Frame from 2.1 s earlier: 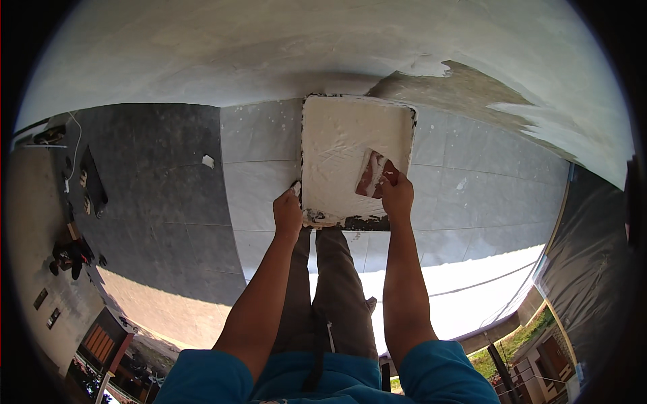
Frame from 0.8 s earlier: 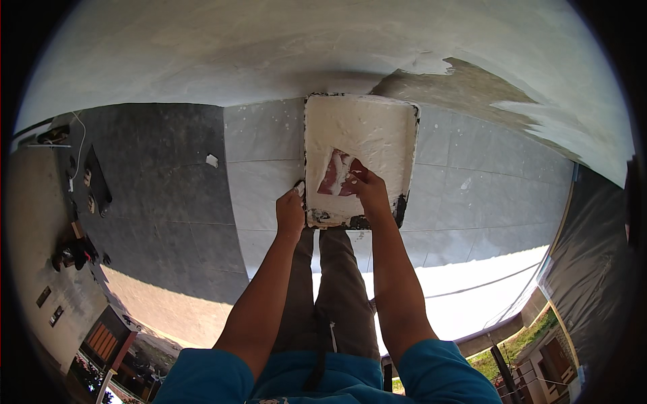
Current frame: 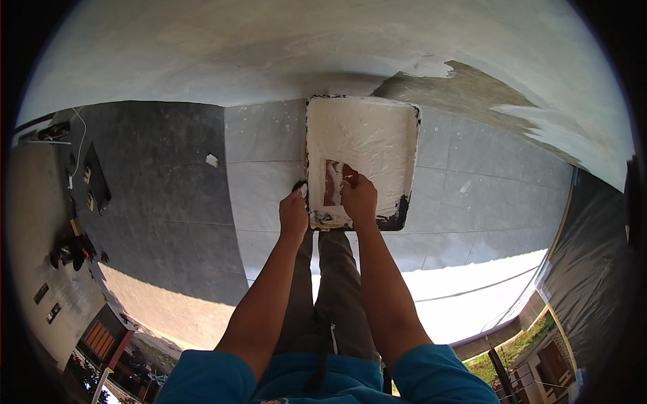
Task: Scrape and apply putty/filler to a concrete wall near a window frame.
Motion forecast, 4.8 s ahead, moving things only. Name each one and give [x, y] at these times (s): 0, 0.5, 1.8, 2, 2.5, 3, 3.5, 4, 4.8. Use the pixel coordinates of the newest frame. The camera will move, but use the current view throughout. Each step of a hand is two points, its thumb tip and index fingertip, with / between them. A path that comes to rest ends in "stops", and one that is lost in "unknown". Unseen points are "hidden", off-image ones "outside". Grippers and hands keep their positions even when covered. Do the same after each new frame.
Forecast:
red plastic putty scraper: [338, 184] [363, 179] [366, 180] [378, 175] [421, 204] hidden hidden hidden hidden
left hand: [297, 192]/[303, 201] [298, 194]/[303, 202] [287, 206]/[290, 197] [282, 210]/[286, 200] [245, 178]/[249, 170] unknown
right hand: [342, 181]/[346, 181] [367, 181]/[371, 180] [377, 190]/[377, 183] [385, 190]/[386, 182] [433, 222]/[440, 212] unknown

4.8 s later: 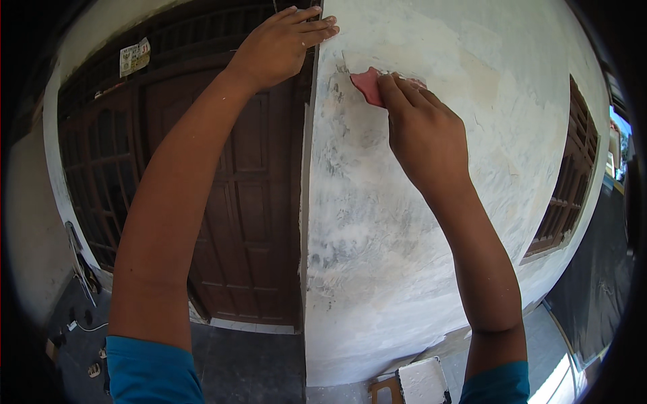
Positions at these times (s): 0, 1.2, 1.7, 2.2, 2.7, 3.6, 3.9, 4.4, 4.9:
red plastic putty scraper: [378, 86] [344, 139] [340, 163] [345, 141] [357, 123] [366, 138] [358, 210] [347, 104] [345, 82]
right hand: [391, 116]/[388, 91] [355, 171]/[351, 145] [353, 189]/[349, 164] [358, 173]/[349, 147] [369, 156]/[366, 136] [386, 163]/[382, 149] [370, 223]/[363, 200] [358, 121]/[358, 108] [363, 93]/[366, 92]

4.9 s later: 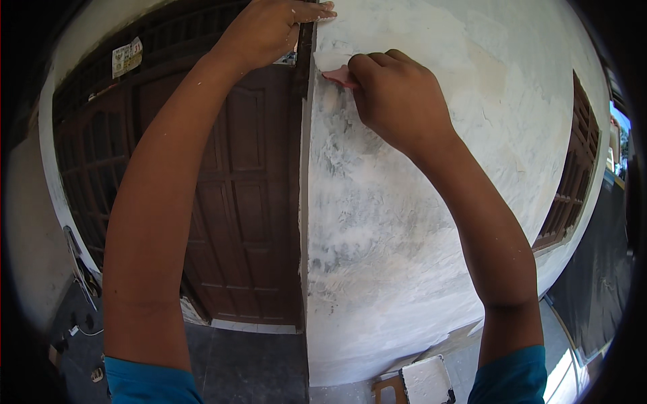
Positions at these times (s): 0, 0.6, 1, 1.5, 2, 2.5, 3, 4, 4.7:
red plastic putty scraper: [346, 73] [340, 128] [361, 54] [362, 129] [343, 170] [345, 217] [334, 230] [383, 76] [337, 194]
left hand: [290, 24]/[326, 16] [290, 23]/[326, 15] [286, 25]/[323, 16] [292, 22]/[324, 17] [308, 17]/[334, 19] [300, 15]/[325, 16] [302, 14]/[329, 15] [303, 8]/[322, 10] [298, 8]/[323, 12]
right hand: [366, 85]/[369, 84] [350, 152]/[344, 128] [382, 74]/[379, 76] [383, 138]/[381, 135] [360, 178]/[354, 155] [351, 237]/[345, 211] [340, 246]/[334, 222] [396, 114]/[386, 86] [340, 217]/[335, 191]

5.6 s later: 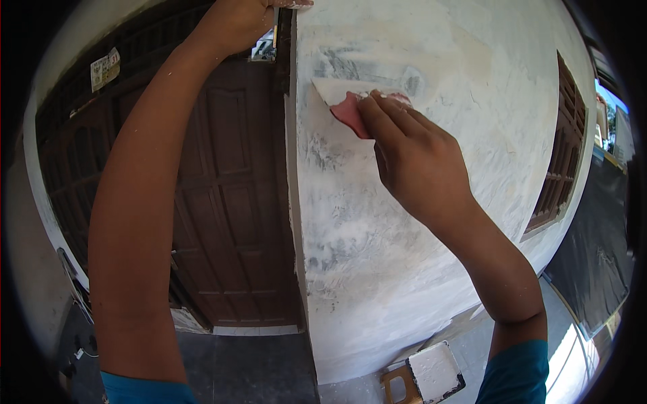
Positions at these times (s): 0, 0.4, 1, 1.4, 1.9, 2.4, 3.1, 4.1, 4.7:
red plastic putty scraper: [357, 105] [342, 221] [324, 234] [370, 61] [403, 88] [381, 259] [339, 218] [337, 283] [329, 247]
left hand: [298, 4]/[314, 5] [302, 4]/[306, 4] [291, 2]/[304, 3] outside/[307, 2] [295, 6]/[304, 3] [271, 87]/[291, 47] [240, 247]/[288, 246] [250, 253]/[297, 247] [258, 257]/[298, 253]
right hand: [379, 143]/[372, 114] [348, 252]/[339, 228] [331, 257]/[326, 241] [388, 99]/[384, 83] [421, 126]/[411, 102] [392, 277]/[386, 260] [358, 236]/[348, 215] [352, 285]/[347, 272] [346, 259]/[339, 243]

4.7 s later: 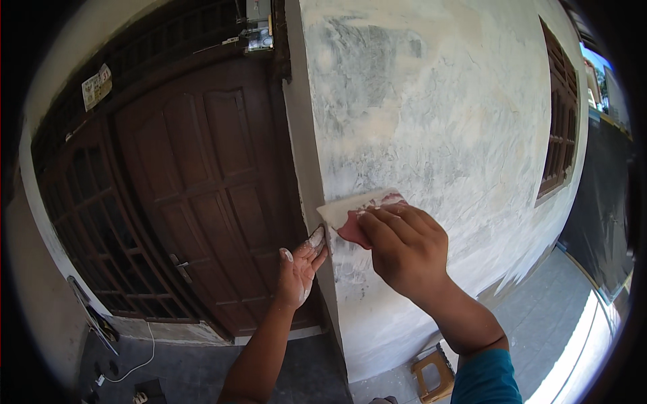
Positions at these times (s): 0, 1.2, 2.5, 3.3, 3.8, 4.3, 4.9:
red plastic putty scraper: [357, 217] [360, 221] [381, 150] [438, 380] [463, 379] [457, 373] [458, 363]
left hand: [277, 249]/[318, 239] [277, 248]/[321, 237] [267, 262]/[321, 240] [306, 326]/[313, 316] [388, 371]/[381, 378] [433, 362]/[435, 375] unknown
right hand: [376, 229]/[368, 211] [371, 247]/[361, 226] [384, 198]/[379, 170] [445, 384]/[445, 381] [470, 381]/[470, 380] [464, 369]/[465, 369] [464, 362]/[463, 362]

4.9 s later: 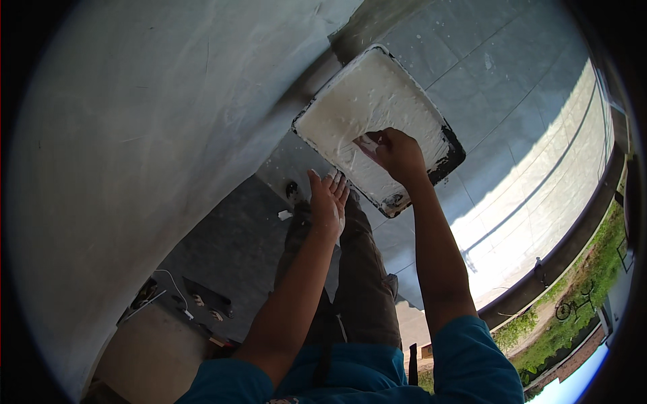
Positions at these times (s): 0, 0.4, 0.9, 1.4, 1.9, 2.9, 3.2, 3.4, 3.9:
red plastic putty scraper: [371, 146] [383, 142] [363, 161] [364, 162] [358, 166] [368, 164] [377, 158] [377, 156] [384, 159]
right hand: [383, 146]/[383, 140] [390, 141]/[392, 134] [370, 151]/[372, 146] [373, 152]/[375, 146] [371, 163]/[376, 157] [378, 155]/[377, 151] [391, 154]/[385, 148] [393, 162]/[391, 153] [399, 168]/[397, 158]

